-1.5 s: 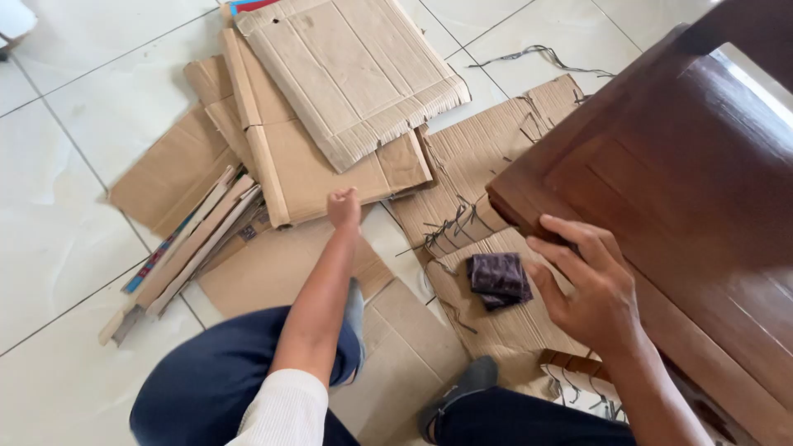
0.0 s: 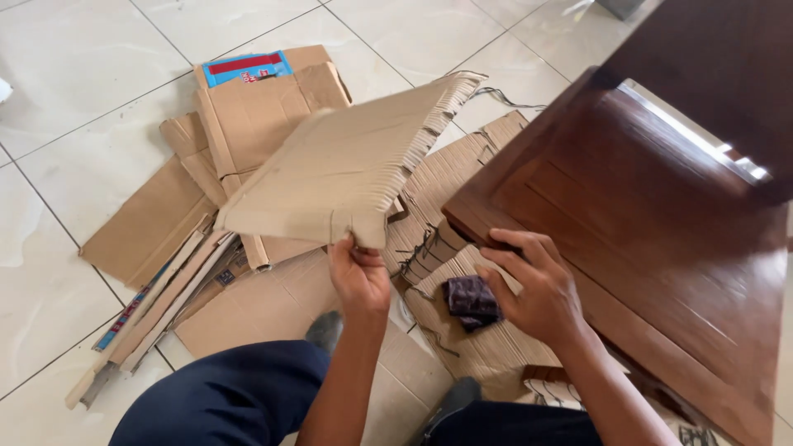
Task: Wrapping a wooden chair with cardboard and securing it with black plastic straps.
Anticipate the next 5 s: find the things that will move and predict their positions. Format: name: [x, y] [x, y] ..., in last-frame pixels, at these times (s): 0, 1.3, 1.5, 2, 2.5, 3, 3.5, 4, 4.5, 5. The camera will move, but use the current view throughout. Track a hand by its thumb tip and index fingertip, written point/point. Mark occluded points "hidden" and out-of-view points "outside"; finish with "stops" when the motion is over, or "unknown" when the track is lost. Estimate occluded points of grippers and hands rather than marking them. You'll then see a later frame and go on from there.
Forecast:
creased brown cardboard sheet: [341, 167] [565, 204] [593, 213] [593, 209] [595, 212] [567, 228] [554, 242] [549, 245] [540, 242] [531, 255]
left hand: [345, 235]/[342, 234] [530, 320]/[534, 307] [478, 236]/[479, 234] [465, 203]/[395, 187] [550, 119]/[536, 78] [582, 86]/[561, 73] [583, 75]/[551, 96] [582, 73]/[544, 95] [585, 72]/[546, 97] [593, 75]/[555, 91]
right hand: [484, 268]/[486, 253] [756, 296]/[772, 277] [778, 332]/outside [753, 332]/[775, 325] [754, 301]/outside [764, 224]/outside [781, 212]/[771, 245] [783, 216]/[767, 244] [780, 217]/[766, 247] [780, 213]/[760, 236]

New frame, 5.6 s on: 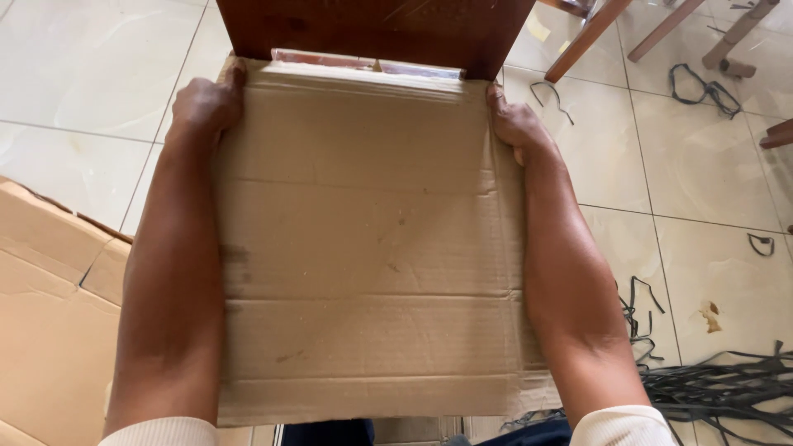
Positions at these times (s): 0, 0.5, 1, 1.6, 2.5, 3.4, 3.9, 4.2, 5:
creased brown cardboard sheet: [369, 235] [372, 241] [362, 223] [342, 226] stops
black plastic strap: hidden hidden hidden hidden hidden [532, 380] [537, 385] [515, 409] hidden
left hand: [242, 63]/[216, 102] [246, 70]/[216, 105] [273, 82]/[230, 50] [589, 445]/[573, 432] [480, 395]/[473, 389] [476, 393]/[470, 388] [455, 381]/[461, 370] [404, 377]/[411, 370] [164, 331]/[164, 320]
right hand: [488, 93]/[487, 117] [494, 110]/[485, 137] [539, 216]/[544, 208] [542, 369]/[532, 375] [463, 414]/[470, 404] [489, 397]/[487, 393] [476, 370]/[470, 371] [429, 395]/[429, 387] [320, 313]/[327, 329]

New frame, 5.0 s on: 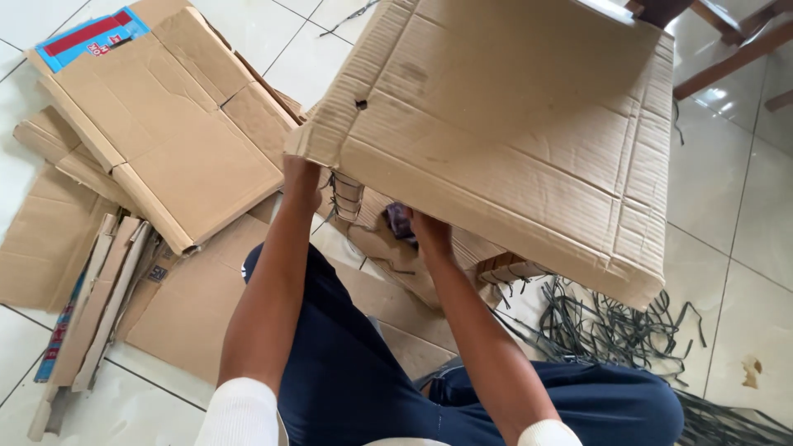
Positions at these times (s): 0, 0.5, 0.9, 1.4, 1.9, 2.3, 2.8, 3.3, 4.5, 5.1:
black plastic strap: hidden hidden [283, 157] [468, 249] [456, 262] [448, 254] [437, 250] [333, 207] [656, 201] [642, 178]
left hand: [317, 135]/[318, 129] [326, 126]/[333, 123] [232, 138]/[244, 146] [442, 273]/[444, 274] [439, 250]/[447, 254] [460, 259]/[460, 264] [468, 259]/[468, 261] [441, 216]/[445, 206] [310, 201]/[317, 204] outside
right hand: [413, 194]/[409, 212] [400, 184]/[412, 172] [438, 220]/[434, 212] [494, 275]/[491, 274] [480, 282]/[475, 276] [484, 275]/[482, 269] [493, 274]/[493, 270] [567, 266]/[568, 258] [664, 199]/[662, 203] [633, 195]/[640, 192]

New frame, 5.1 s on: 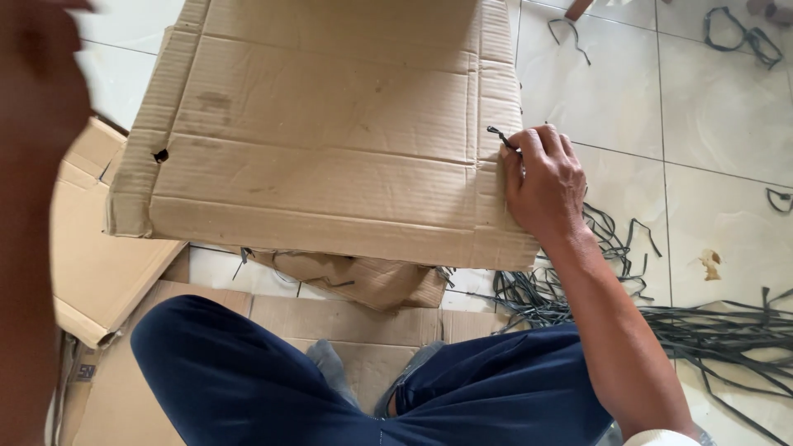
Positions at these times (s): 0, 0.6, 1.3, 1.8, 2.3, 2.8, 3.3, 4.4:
black plastic strap: [498, 134] [316, 133] [309, 132] [307, 137] [307, 130] [309, 134] stops
left hand: [23, 26]/[53, 30] [517, 96]/[526, 110] [533, 129]/[543, 140] [499, 164]/[499, 156] [510, 149]/[507, 142] [521, 165]/[529, 157] [514, 150]/[512, 144] [511, 157]/[507, 149]
right hand: [508, 149]/[514, 143] [510, 149]/[512, 144] [496, 167]/[494, 160] [519, 156]/[527, 149] [524, 155]/[527, 151] [530, 146]/[520, 157] [520, 141]/[522, 152] [520, 154]/[513, 166]

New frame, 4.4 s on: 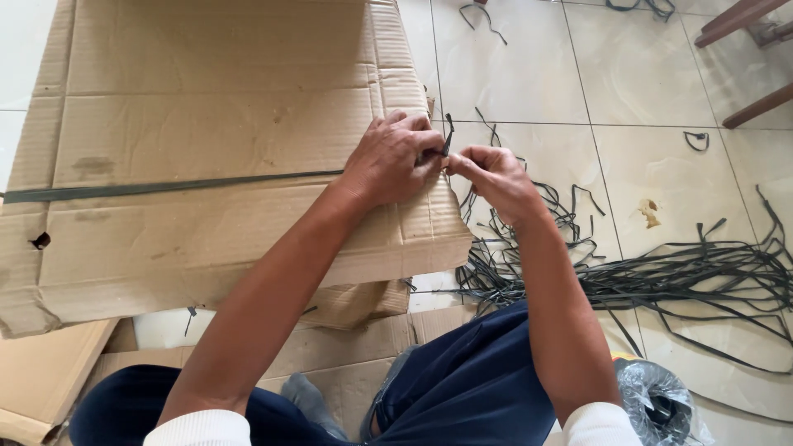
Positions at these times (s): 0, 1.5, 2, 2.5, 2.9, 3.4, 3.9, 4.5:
right hand: [453, 156]/[449, 168] [457, 164]/[458, 159] [456, 158]/[456, 155] [453, 168]/[452, 167] [462, 161]/[451, 168] [460, 164]/[453, 167] [453, 183]/[449, 183] [457, 194]/[456, 183]

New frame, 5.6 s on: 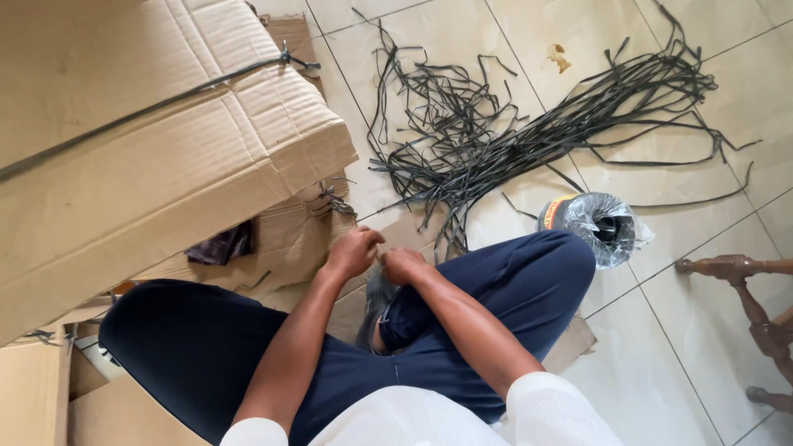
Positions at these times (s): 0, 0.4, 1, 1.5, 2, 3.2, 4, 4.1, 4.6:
black plastic strap: hidden [430, 218] [416, 214] [404, 213] [246, 271] hidden [195, 271] [203, 269] [197, 276]
left hand: [375, 246]/[382, 241] [362, 260]/[365, 256] [357, 247]/[368, 229] [331, 219]/[339, 217] [185, 270]/[197, 265] [1, 277]/[2, 263] [107, 339]/[123, 360] [158, 325]/[165, 344] [237, 274]/[239, 273]
right hand: [385, 273]/[384, 267] [408, 247]/[415, 230] [386, 236]/[391, 237] [341, 222]/[341, 214] [260, 273]/[268, 273] [136, 245]/[147, 251] [237, 261]/[235, 258] [244, 260]/[245, 255] [253, 276]/[250, 270]

